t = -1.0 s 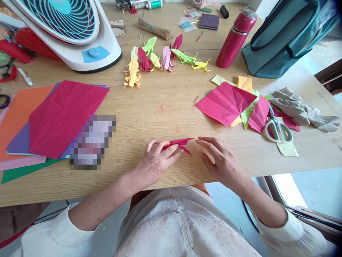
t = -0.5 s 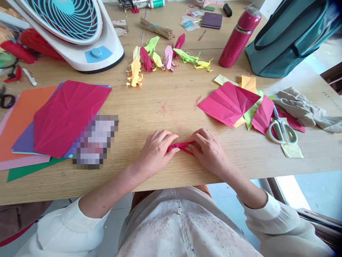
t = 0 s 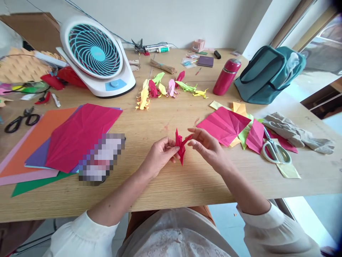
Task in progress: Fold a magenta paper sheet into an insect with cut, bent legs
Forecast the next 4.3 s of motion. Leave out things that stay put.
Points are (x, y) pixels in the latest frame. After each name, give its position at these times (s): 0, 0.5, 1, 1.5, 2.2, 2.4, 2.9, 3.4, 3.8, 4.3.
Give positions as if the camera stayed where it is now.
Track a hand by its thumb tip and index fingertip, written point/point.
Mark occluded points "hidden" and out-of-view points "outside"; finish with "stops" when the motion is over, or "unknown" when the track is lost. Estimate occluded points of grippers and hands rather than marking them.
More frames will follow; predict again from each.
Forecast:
left hand: (183, 147)/(179, 148) (178, 145)/(172, 142) (176, 147)/(171, 142) (172, 147)/(171, 148) (175, 148)/(174, 149) (174, 147)/(174, 150) (175, 147)/(177, 150) (177, 149)/(181, 148) (178, 152)/(182, 156) (177, 147)/(177, 140)
right hand: (190, 141)/(188, 131) (176, 150)/(181, 151) (178, 148)/(180, 151) (180, 152)/(181, 154) (181, 151)/(185, 155) (180, 151)/(186, 155) (179, 149)/(186, 154) (180, 147)/(186, 152) (182, 147)/(185, 155) (183, 143)/(189, 149)

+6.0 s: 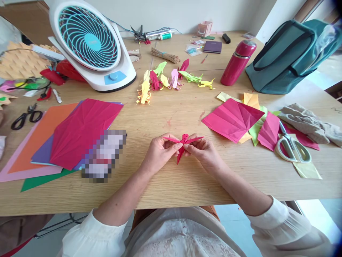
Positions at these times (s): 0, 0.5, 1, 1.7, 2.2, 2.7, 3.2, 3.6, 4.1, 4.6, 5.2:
magenta origami insect: (183, 143) (183, 145) (184, 146) (185, 146) (184, 147) (184, 148) (185, 149) (185, 149) (185, 149) (182, 153) (180, 150)
left hand: (185, 144)/(181, 146) (185, 145)/(180, 145) (185, 146)/(180, 146) (184, 145)/(179, 147) (184, 144)/(177, 149) (183, 145)/(180, 146) (179, 144)/(178, 138) (173, 142)/(174, 142) (174, 143)/(174, 144) (178, 153)/(175, 156) (179, 150)/(175, 152)
right hand: (182, 145)/(184, 147) (181, 148)/(185, 147) (179, 151)/(182, 151) (179, 152)/(185, 152) (179, 150)/(185, 153) (180, 151)/(184, 154) (180, 151)/(187, 155) (180, 152)/(187, 155) (178, 153)/(185, 156) (175, 160)/(182, 159) (177, 156)/(178, 155)

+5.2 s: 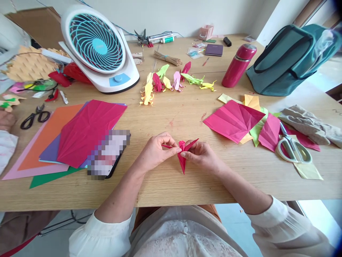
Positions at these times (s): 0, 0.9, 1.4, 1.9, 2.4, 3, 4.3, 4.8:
left hand: (181, 150)/(177, 152) (187, 145)/(183, 147) (185, 143)/(186, 145) (188, 146)/(183, 147) (184, 146)/(181, 148) (187, 148)/(183, 149) (172, 149)/(170, 156) (179, 157)/(184, 154)
right hand: (180, 155)/(181, 155) (184, 147)/(188, 148) (185, 146)/(187, 147) (185, 146)/(189, 148) (186, 144)/(186, 147) (185, 146)/(187, 147) (186, 152)/(182, 157) (184, 156)/(179, 157)

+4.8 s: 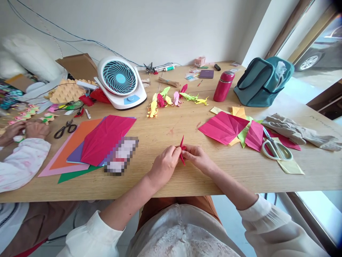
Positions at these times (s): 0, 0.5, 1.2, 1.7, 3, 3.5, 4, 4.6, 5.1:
magenta origami insect: (182, 151) (181, 153) (179, 165) (179, 164) (180, 164) (179, 163) (179, 164) (177, 167) (179, 151)
left hand: (177, 154)/(181, 152) (178, 155)/(178, 149) (175, 162)/(173, 154) (173, 172)/(182, 165) (171, 177)/(184, 168) (175, 182)/(184, 168) (178, 190)/(184, 169) (174, 169)/(174, 164) (186, 152)/(183, 154)
right hand: (180, 150)/(177, 154) (179, 159)/(177, 161) (183, 161)/(181, 162) (189, 158)/(184, 159) (191, 158)/(195, 162) (192, 158)/(191, 157) (190, 163)/(191, 163) (187, 164)/(184, 165) (188, 152)/(187, 152)

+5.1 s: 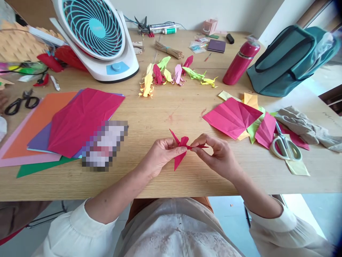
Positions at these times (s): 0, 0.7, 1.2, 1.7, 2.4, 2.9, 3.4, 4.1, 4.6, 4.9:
left hand: (192, 150)/(186, 150) (190, 148)/(185, 151) (185, 150)/(181, 154) (182, 148)/(179, 152) (185, 148)/(183, 152) (186, 147)/(180, 153) (189, 151)/(185, 153) (191, 152)/(187, 151) (191, 150)/(186, 152) (192, 148)/(185, 151)
right hand: (194, 149)/(192, 149) (193, 150)/(186, 151) (192, 151)/(185, 153) (186, 147)/(191, 147) (187, 145)/(188, 138) (190, 142)/(194, 137) (193, 145)/(186, 145) (195, 146)/(188, 146) stops

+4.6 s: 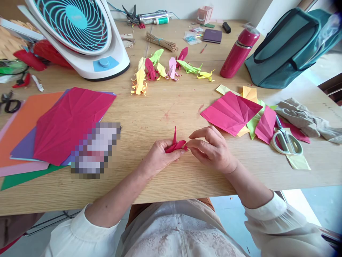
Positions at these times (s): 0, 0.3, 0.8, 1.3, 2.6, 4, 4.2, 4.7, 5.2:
left hand: (189, 151)/(183, 153) (189, 149)/(182, 152) (188, 148)/(183, 147) (183, 145)/(180, 148) (186, 146)/(179, 151) (185, 143)/(181, 148) (186, 143)/(183, 147) (186, 143)/(182, 147) (182, 139)/(179, 144)
right hand: (192, 146)/(186, 148) (191, 147)/(186, 148) (190, 145)/(187, 148) (188, 147)/(187, 149) (188, 150)/(186, 151) (188, 142)/(190, 139) (187, 143)/(191, 140) (188, 142)/(191, 135) (180, 148)/(183, 149)

